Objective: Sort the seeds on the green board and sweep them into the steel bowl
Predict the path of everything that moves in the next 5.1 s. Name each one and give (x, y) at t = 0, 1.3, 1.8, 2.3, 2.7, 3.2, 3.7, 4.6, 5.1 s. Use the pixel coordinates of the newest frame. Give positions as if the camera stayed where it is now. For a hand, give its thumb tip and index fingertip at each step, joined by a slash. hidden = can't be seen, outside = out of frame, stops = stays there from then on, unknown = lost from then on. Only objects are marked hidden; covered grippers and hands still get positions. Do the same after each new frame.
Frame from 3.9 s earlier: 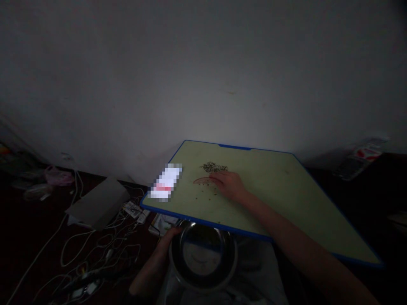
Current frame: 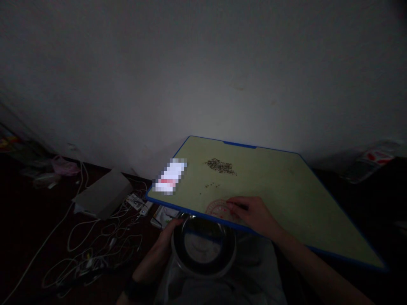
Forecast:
steel bowl: (203, 246) hidden (198, 241) (194, 239) (192, 237) (192, 238) (194, 239) (209, 252) (208, 251)
clear pink plastic protractor: (220, 209) (220, 203) (224, 191) (218, 180) (212, 187) (205, 204) (206, 205) (249, 168) (246, 173)
right hand: (230, 205)/(224, 209) (229, 199)/(224, 201) (230, 190)/(226, 192) (223, 177)/(221, 179) (217, 183)/(214, 186) (213, 199)/(208, 203) (213, 202)/(209, 205) (252, 168)/(256, 167) (246, 170)/(246, 172)

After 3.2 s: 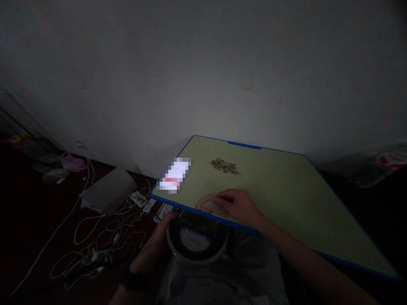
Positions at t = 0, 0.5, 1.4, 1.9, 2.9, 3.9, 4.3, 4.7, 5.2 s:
steel bowl: (197, 237) (199, 238) (213, 251) stops
clear pink plastic protractor: (211, 204) (212, 205) (256, 169) (252, 174) (244, 173) (231, 172) (229, 168) stops
left hand: (180, 212)/(185, 211) (181, 213)/(186, 216) (195, 214)/(198, 214) (195, 226)/(196, 234) (194, 227)/(198, 235) (194, 227)/(195, 230) (194, 222)/(197, 226) (194, 226)/(197, 231) (195, 231)/(196, 231)
right hand: (218, 199)/(213, 202) (219, 202)/(215, 205) (258, 169)/(262, 167) (252, 171)/(252, 172) (246, 171)/(249, 171) (239, 176)/(233, 171) (236, 170)/(231, 168) (237, 170)/(234, 168) (238, 172)/(236, 172)

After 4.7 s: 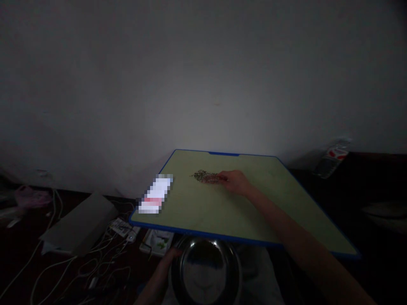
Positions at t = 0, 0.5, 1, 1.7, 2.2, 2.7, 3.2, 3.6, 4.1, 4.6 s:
left hand: (183, 247)/(187, 252) (184, 253)/(186, 253) (183, 250)/(187, 255) (183, 249)/(186, 255) (184, 250)/(186, 253) (186, 250)/(188, 252) (183, 250)/(186, 254) (184, 251)/(186, 256) (184, 236)/(188, 235) (185, 250)/(187, 252)
right hand: (220, 180)/(217, 178) (222, 181)/(219, 181) (220, 180)/(217, 179) (216, 180)/(211, 179) (218, 178)/(214, 176) (216, 180)/(212, 177) (216, 181)/(212, 180) (215, 184)/(210, 182) stops

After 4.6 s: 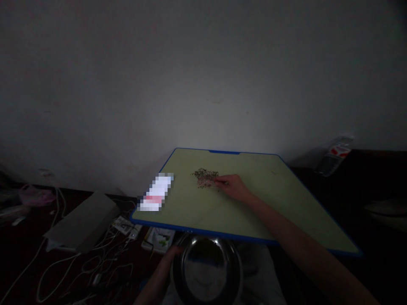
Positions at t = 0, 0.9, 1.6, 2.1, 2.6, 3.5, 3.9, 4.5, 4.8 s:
clear pink plastic protractor: (209, 181) (208, 182) (206, 184) (205, 184) (205, 184) (204, 187) stops
right hand: (216, 184)/(211, 181) (216, 183)/(211, 181) (215, 185)/(210, 183) (214, 185)/(210, 183) (213, 186)/(208, 185) (213, 188)/(208, 186) stops

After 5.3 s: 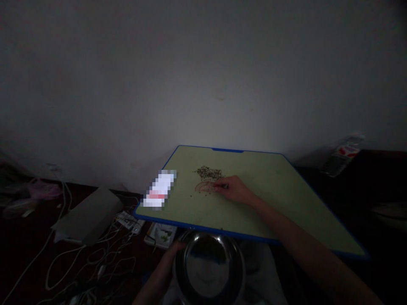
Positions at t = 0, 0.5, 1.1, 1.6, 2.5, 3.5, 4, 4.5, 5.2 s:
steel bowl: (209, 267) (209, 267) (210, 267) (210, 266) (205, 264) (202, 259) (202, 257) hidden hidden
clear pink plastic protractor: (206, 187) (207, 188) (214, 193) (229, 207) (217, 212) (212, 191) (204, 200) (211, 227) (229, 184)
left hand: (187, 242)/(190, 247) (186, 243)/(191, 247) (187, 243)/(192, 248) (186, 243)/(189, 248) (184, 238)/(188, 242) (179, 240)/(183, 240) (178, 236)/(183, 239) unknown
right hand: (215, 189)/(211, 189) (216, 190)/(212, 190) (225, 195)/(220, 195) (242, 211)/(236, 210) (234, 220)/(228, 218) (223, 195)/(218, 195) (216, 203)/(210, 203) (220, 227)/(213, 226) (240, 187)/(235, 186)

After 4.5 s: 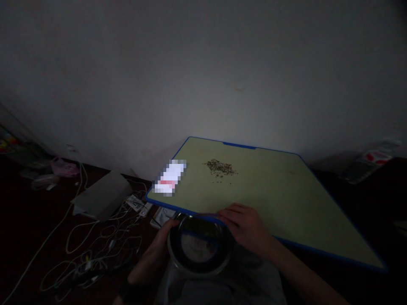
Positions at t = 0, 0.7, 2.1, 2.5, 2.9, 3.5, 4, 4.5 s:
clear pink plastic protractor: (211, 217) (234, 179) (223, 180) (224, 183) (225, 187) (227, 193) (217, 211) (221, 188)
right hand: (221, 218)/(214, 216) (245, 182)/(240, 181) (235, 183)/(230, 182) (235, 186)/(230, 185) (239, 190)/(233, 188) (240, 200)/(234, 198) (233, 216)/(225, 216) (234, 194)/(228, 194)

